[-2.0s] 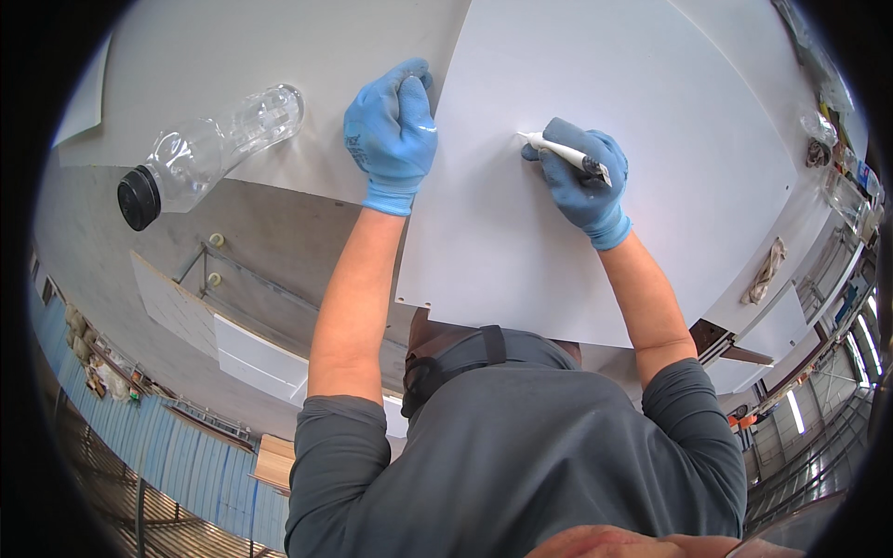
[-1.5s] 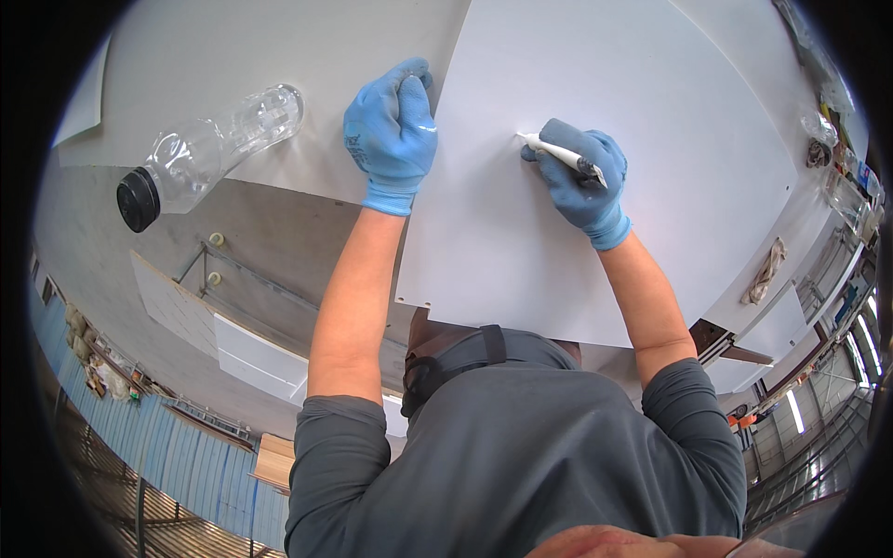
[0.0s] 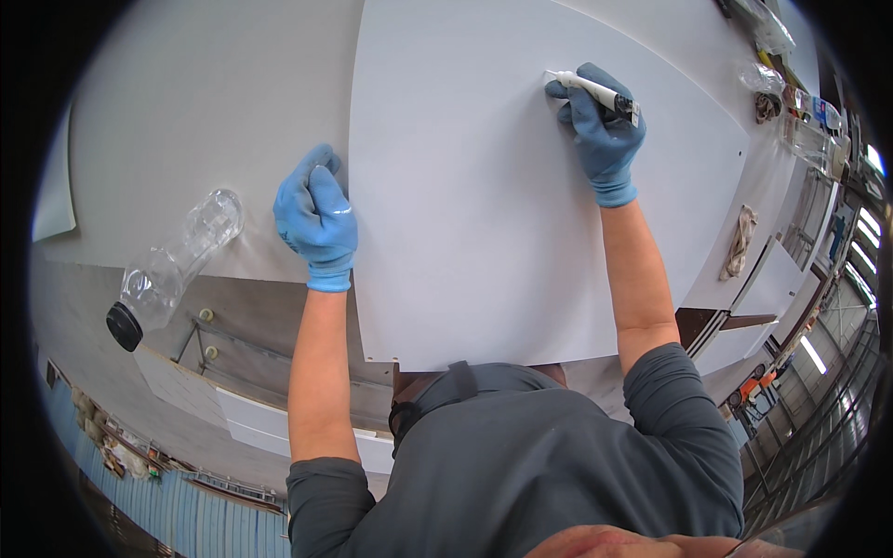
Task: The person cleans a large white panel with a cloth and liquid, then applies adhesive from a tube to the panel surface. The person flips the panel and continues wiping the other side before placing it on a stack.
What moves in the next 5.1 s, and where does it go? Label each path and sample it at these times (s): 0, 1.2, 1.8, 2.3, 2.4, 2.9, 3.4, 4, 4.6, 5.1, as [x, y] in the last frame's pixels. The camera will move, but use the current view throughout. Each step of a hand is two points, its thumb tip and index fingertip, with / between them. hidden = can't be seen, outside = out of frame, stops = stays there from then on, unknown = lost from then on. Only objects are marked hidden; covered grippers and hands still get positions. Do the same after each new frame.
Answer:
white adhesive tube with black end: [596, 92] [598, 92] [598, 92] [599, 91] [599, 91] [598, 90] [596, 90] [606, 90] [646, 139] [632, 421]
left hand: [317, 168]/[323, 154] [320, 166]/[322, 154] [318, 167]/[323, 154] [318, 167]/[324, 153] [318, 165]/[323, 153] [317, 165]/[324, 153] [317, 167]/[324, 152] [318, 165]/[324, 155] [343, 196]/[355, 168] [483, 442]/[502, 399]
right hand: [573, 83]/[569, 74] [575, 83]/[570, 73] [575, 83]/[572, 72] [576, 83]/[571, 72] [575, 83]/[570, 73] [574, 82]/[571, 71] [575, 82]/[568, 73] [581, 83]/[575, 69] [628, 134]/[592, 125] [590, 439]/[553, 422]

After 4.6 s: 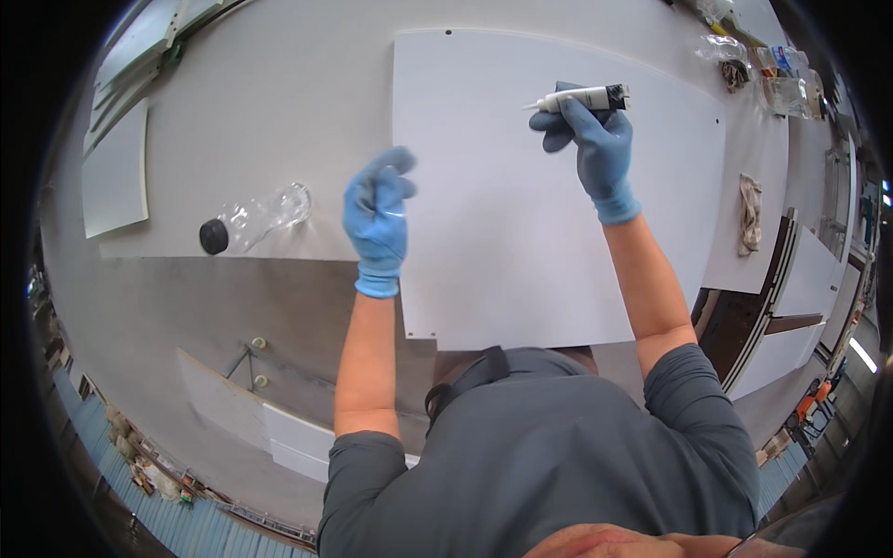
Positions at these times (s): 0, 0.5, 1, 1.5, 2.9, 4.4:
white adhesive tube with black end: [582, 99] [588, 247] [585, 265] [541, 229] [493, 158] [486, 157]
left hand: [389, 170]/[397, 156] [474, 282]/[488, 250] [502, 298]/[513, 271] [494, 275]/[504, 265] [371, 164]/[355, 154] [372, 163]/[356, 154]
right hand: [566, 98]/[544, 101] [555, 262]/[523, 254] [552, 287]/[534, 281] [536, 256]/[533, 244] [485, 156]/[481, 166] [478, 155]/[475, 164]

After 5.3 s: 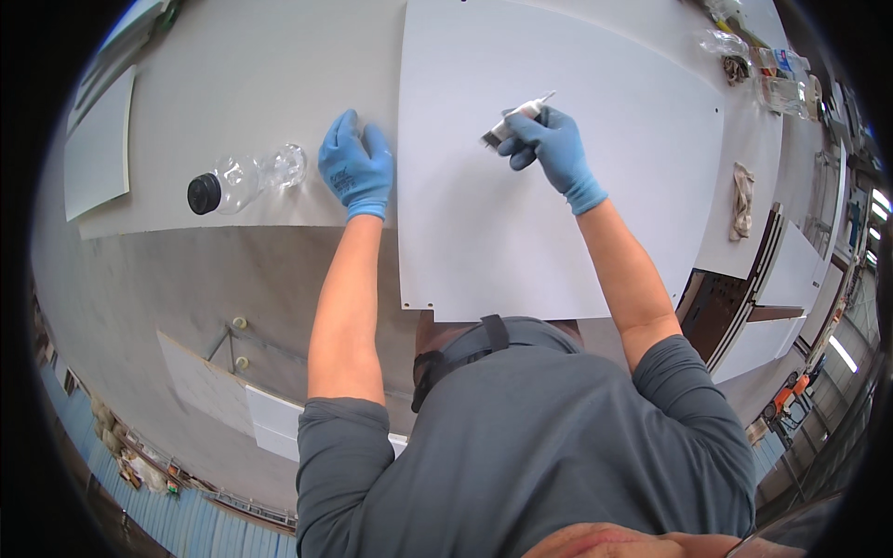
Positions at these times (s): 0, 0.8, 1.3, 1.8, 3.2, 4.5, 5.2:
white adhesive tube with black end: [516, 120] [565, 48] [574, 48] [554, 90] [501, 132] [490, 124] [490, 124]
right hand: [515, 112]/[511, 121] [559, 43]/[557, 49] [571, 42]/[566, 48] [555, 87]/[542, 91] [493, 127]/[488, 133] [483, 120]/[481, 131] [484, 123]/[482, 132]

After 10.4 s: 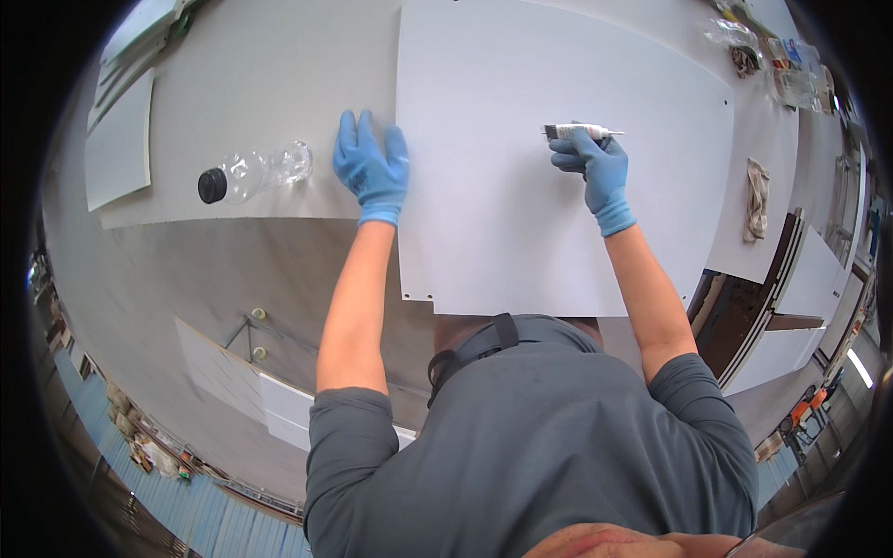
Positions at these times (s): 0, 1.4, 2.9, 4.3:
large white panel: [558, 156] [533, 165] stops
left hand: [397, 129]/[369, 115] [376, 253]/[346, 265] [372, 241]/[384, 240] [372, 238]/[385, 233]
right hand: [577, 126]/[568, 129] [718, 93]/[728, 78] [636, 148]/[632, 149] [591, 284]/[588, 272]

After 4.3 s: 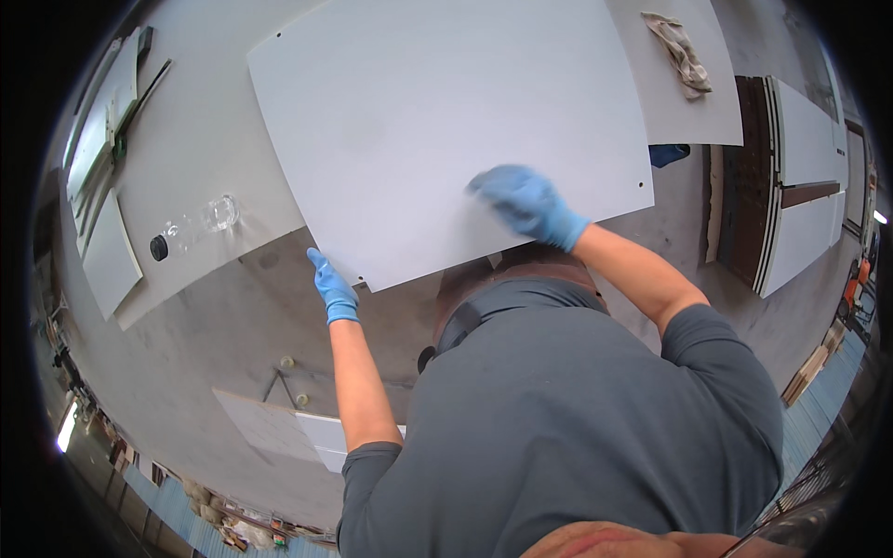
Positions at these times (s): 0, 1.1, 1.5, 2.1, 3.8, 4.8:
large white panel: [453, 126] [455, 108] [447, 107] [450, 3] [689, 327] [537, 236]
left hand: [310, 248]/[329, 242] [422, 249]/[400, 246] [429, 250]/[407, 254] [410, 201]/[385, 189] [435, 425]/[505, 250] [501, 327]/[510, 304]
right hand: [500, 205]/[486, 193] outside outside unknown

